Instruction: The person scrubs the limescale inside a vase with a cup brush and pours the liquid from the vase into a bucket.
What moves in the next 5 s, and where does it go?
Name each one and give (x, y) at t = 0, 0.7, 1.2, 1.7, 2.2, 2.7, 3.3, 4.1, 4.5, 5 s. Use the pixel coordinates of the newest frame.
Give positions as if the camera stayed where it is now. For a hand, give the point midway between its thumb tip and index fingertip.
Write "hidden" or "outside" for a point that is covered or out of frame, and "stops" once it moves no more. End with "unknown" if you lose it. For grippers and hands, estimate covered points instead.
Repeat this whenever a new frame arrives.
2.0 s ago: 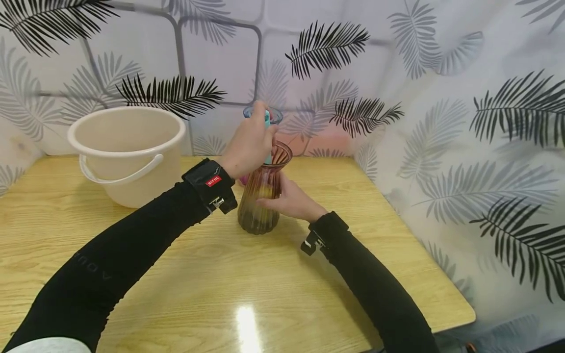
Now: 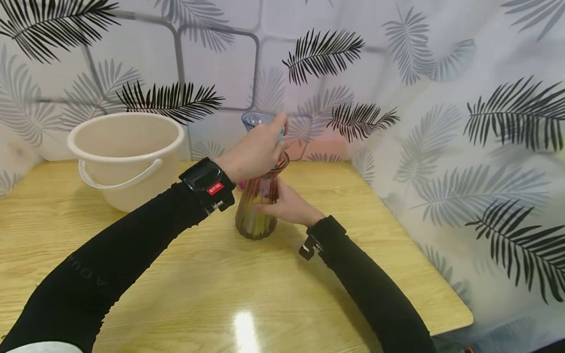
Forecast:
left hand: (289, 142) (280, 135) (286, 142) (278, 138) (278, 138) (278, 135) (280, 139) (278, 137) (282, 138) (276, 139)

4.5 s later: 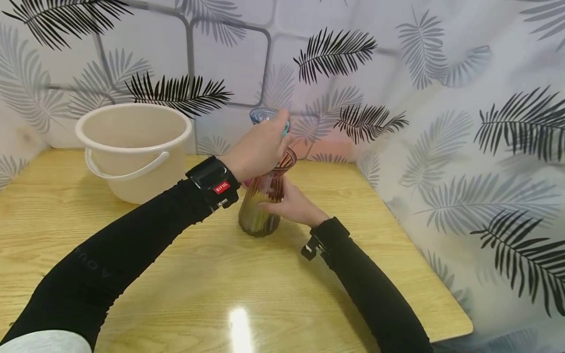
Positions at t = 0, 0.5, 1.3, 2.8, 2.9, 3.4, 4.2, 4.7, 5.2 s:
left hand: (291, 137) (286, 137) (285, 152) (271, 175) stops
right hand: (265, 186) (264, 186) (286, 142) (259, 156) (261, 154) (270, 148) (267, 149) (269, 142) (268, 144)

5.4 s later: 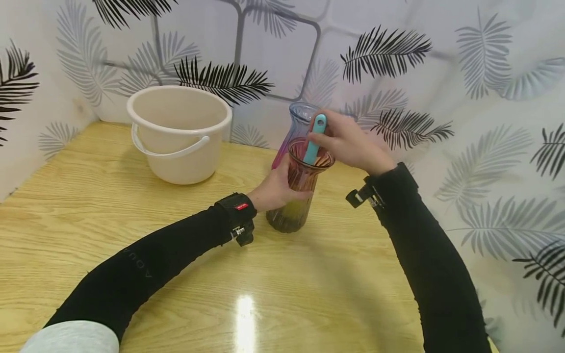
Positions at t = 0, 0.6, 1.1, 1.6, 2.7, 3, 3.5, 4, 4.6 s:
red-brown ribbed glass vase: (298, 189) (297, 188) (298, 189) (294, 191) (281, 191) (280, 189) (279, 188) (280, 188) (275, 186)
teal-handled sponge cup brush: (307, 169) (305, 167) (307, 169) (310, 170) (301, 173) (314, 161) (310, 165) (307, 170) (292, 172)
left hand: (308, 173) (307, 174) (307, 174) (308, 176) (298, 182) (297, 180) (296, 182) (298, 182) (292, 176)
right hand: (308, 139) (312, 137) (311, 137) (325, 135) (321, 145) (347, 125) (346, 133) (344, 140) (324, 151)

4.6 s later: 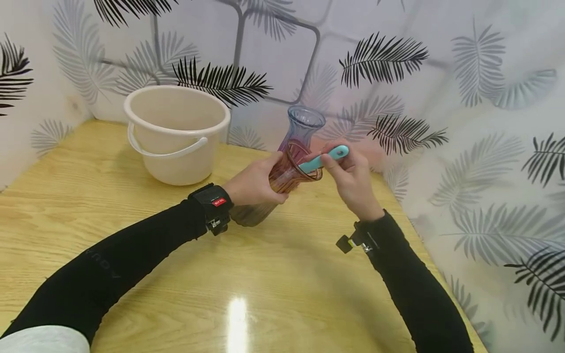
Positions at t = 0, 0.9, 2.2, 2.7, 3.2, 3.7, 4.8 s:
teal-handled sponge cup brush: (290, 175) (289, 174) (317, 151) (292, 175) (329, 145) (290, 171) (310, 154)
right hand: (322, 155) (315, 153) (353, 116) (320, 143) (369, 110) (317, 140) (340, 127)

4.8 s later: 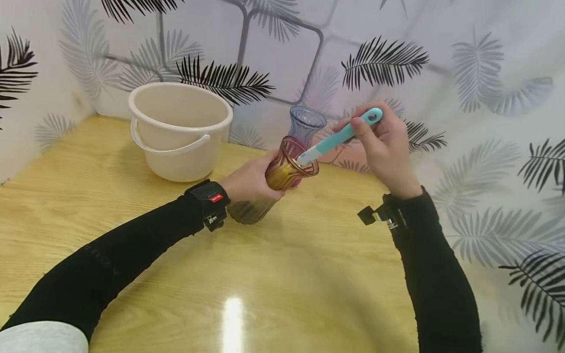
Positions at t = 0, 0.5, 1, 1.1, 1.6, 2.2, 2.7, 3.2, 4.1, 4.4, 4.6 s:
teal-handled sponge cup brush: (312, 154) (288, 172) (314, 149) (309, 154) (305, 160) (297, 166) (320, 146) (287, 162) (288, 169) stops
right hand: (342, 128) (313, 146) (353, 114) (343, 120) (339, 126) (329, 135) (359, 117) (315, 136) (307, 150) (313, 146) (319, 145)

